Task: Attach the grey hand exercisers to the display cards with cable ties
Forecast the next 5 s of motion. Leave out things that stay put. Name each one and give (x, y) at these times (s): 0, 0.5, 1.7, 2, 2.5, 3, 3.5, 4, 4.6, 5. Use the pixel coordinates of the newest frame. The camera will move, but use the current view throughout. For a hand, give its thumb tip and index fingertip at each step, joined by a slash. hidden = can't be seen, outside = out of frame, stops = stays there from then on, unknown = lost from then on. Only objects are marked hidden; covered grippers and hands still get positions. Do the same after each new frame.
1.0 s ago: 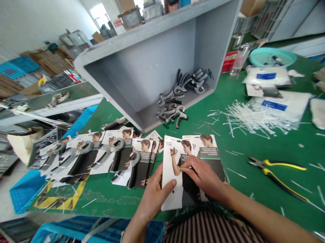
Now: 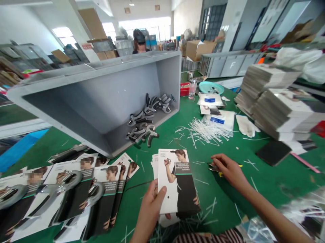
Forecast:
white cable tie: hidden hidden (187, 191) (182, 201) (178, 202) (180, 197) (180, 198) (179, 199) (174, 185) (172, 179)
left hand: (168, 186)/(165, 180) (168, 183)/(165, 178) (172, 181)/(175, 186) (167, 181)/(166, 184) (167, 183)/(167, 188) (164, 181)/(165, 186) (166, 181)/(166, 186) (165, 182)/(166, 187) (154, 181)/(155, 184) (165, 186)/(166, 190)
right hand: (214, 157)/(211, 157) (187, 136)/(187, 133) (164, 167)/(162, 170) (164, 174)/(164, 179) (162, 178)/(162, 182) (163, 179)/(161, 182) (165, 180)/(162, 182) (164, 180)/(162, 183) (165, 187)/(162, 184) (170, 181)/(169, 182)

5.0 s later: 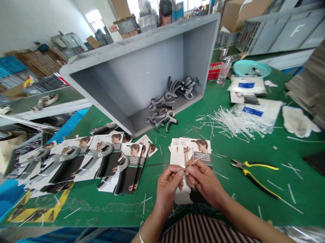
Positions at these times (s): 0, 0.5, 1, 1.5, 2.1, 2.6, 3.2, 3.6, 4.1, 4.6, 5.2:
printed display card: (194, 169) (193, 168) (188, 168) (189, 169) (191, 200) (192, 202) (193, 204) (196, 210) (197, 213) (194, 214) (193, 215)
white cable tie: (190, 166) (229, 150) (208, 154) (212, 161) (204, 189) (210, 207) (205, 201) (217, 214) (220, 212) (201, 201) (198, 202)
left hand: (183, 171)/(183, 175) (175, 167)/(171, 158) (168, 173)/(173, 171) (179, 183)/(180, 181) (184, 188)/(191, 187) (184, 188)/(189, 186) (183, 186)/(189, 182) (180, 178)/(189, 182) (191, 199)/(189, 197) (182, 211)/(192, 207) (181, 209)/(190, 207)
right hand: (189, 168)/(187, 168) (217, 152)/(214, 151) (199, 155)/(197, 155) (199, 158)/(197, 156) (194, 183)/(190, 182) (199, 191)/(192, 187) (196, 189)/(188, 188) (201, 199)/(192, 197) (202, 201)/(195, 201) (197, 198)/(192, 199) (195, 198)/(191, 198)

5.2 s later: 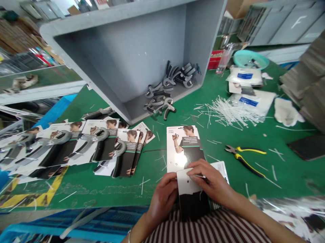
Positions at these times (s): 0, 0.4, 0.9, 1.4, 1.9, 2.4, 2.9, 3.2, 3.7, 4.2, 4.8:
printed display card: (192, 189) (196, 188) (195, 186) (193, 170) (187, 151) (196, 153) stops
grey hand exerciser: (168, 107) (168, 107) (168, 107) (168, 107) (161, 106) (186, 114) (191, 118) (196, 105) (187, 135) (193, 149) (187, 135)
white cable tie: (198, 177) (198, 177) (195, 175) (190, 171) (188, 162) (198, 163) stops
left hand: (179, 187)/(188, 184) (188, 180)/(195, 179) (177, 170)/(182, 167) (184, 159)/(186, 153) (175, 161)/(170, 152) (155, 145)/(155, 139) (175, 163)/(173, 154) (165, 154)/(167, 149) (177, 131)/(177, 125) (182, 138)/(185, 134) (178, 135)/(181, 130)
right hand: (193, 177)/(189, 176) (197, 177)/(193, 176) (194, 180)/(193, 182) (206, 166)/(206, 169) (163, 107)/(160, 103) (188, 103)/(190, 100) (191, 109)/(193, 107) (204, 99)/(202, 98) (201, 136)/(196, 131) (207, 159)/(200, 153) (199, 134)/(192, 130)

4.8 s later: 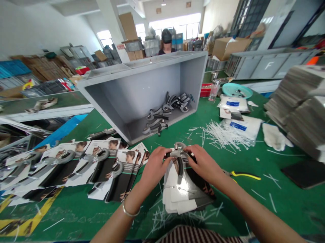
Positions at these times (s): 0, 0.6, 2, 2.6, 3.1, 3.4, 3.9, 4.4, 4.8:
grey hand exerciser: (180, 158) (183, 174) stops
left hand: (171, 158)/(174, 153) (173, 175)/(178, 171) (182, 159)/(180, 144) (180, 162)/(182, 156) (182, 168)/(185, 170) (182, 168)/(185, 169) (182, 169)/(186, 170) (182, 171)/(186, 172) (179, 164)/(181, 168)
right hand: (190, 157)/(183, 154) (192, 178)/(187, 172) (187, 175)/(185, 177) (186, 174)/(185, 177) (187, 169)/(187, 173) (184, 175)/(185, 179) (183, 174)/(184, 178) (184, 170)/(183, 174) (185, 169)/(181, 166)

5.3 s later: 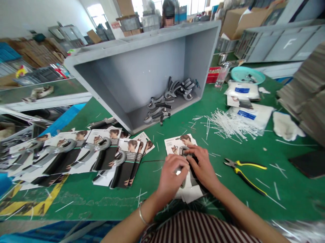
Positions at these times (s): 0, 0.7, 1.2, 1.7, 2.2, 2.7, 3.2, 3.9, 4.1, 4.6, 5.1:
white cable tie: hidden hidden hidden (169, 179) (176, 176) (178, 166) (178, 165) (179, 167) (181, 167) (182, 170) (182, 170)
left hand: (188, 167)/(190, 172) (176, 178)/(176, 176) (173, 178)/(173, 176) (174, 177)/(177, 176) (175, 174)/(180, 173) (175, 167)/(177, 164) (175, 167)/(177, 164) (176, 169)/(176, 165) (176, 170)/(178, 169) (180, 171)/(182, 171) (180, 172)/(183, 171)
right hand: (189, 156)/(185, 154) (184, 182)/(184, 181) (182, 178)/(181, 179) (186, 181)/(185, 183) (183, 179)/(178, 178) (184, 166)/(181, 162) (182, 167)/(181, 165) (187, 172)/(181, 169) (189, 168)/(184, 168) (186, 171)/(183, 172) (186, 172)/(183, 173)

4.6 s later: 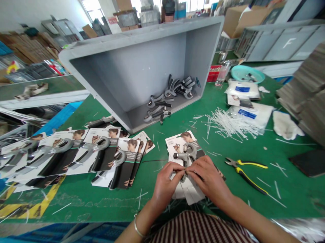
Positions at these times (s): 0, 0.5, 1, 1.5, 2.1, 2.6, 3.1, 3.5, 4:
right hand: (188, 171)/(186, 172) (188, 172)/(186, 173) (188, 172)/(185, 172) (188, 172)/(185, 172) (183, 169)/(181, 172) (197, 172)/(194, 171) (190, 174)/(188, 174) (189, 174)/(186, 173) (190, 172)/(190, 173)

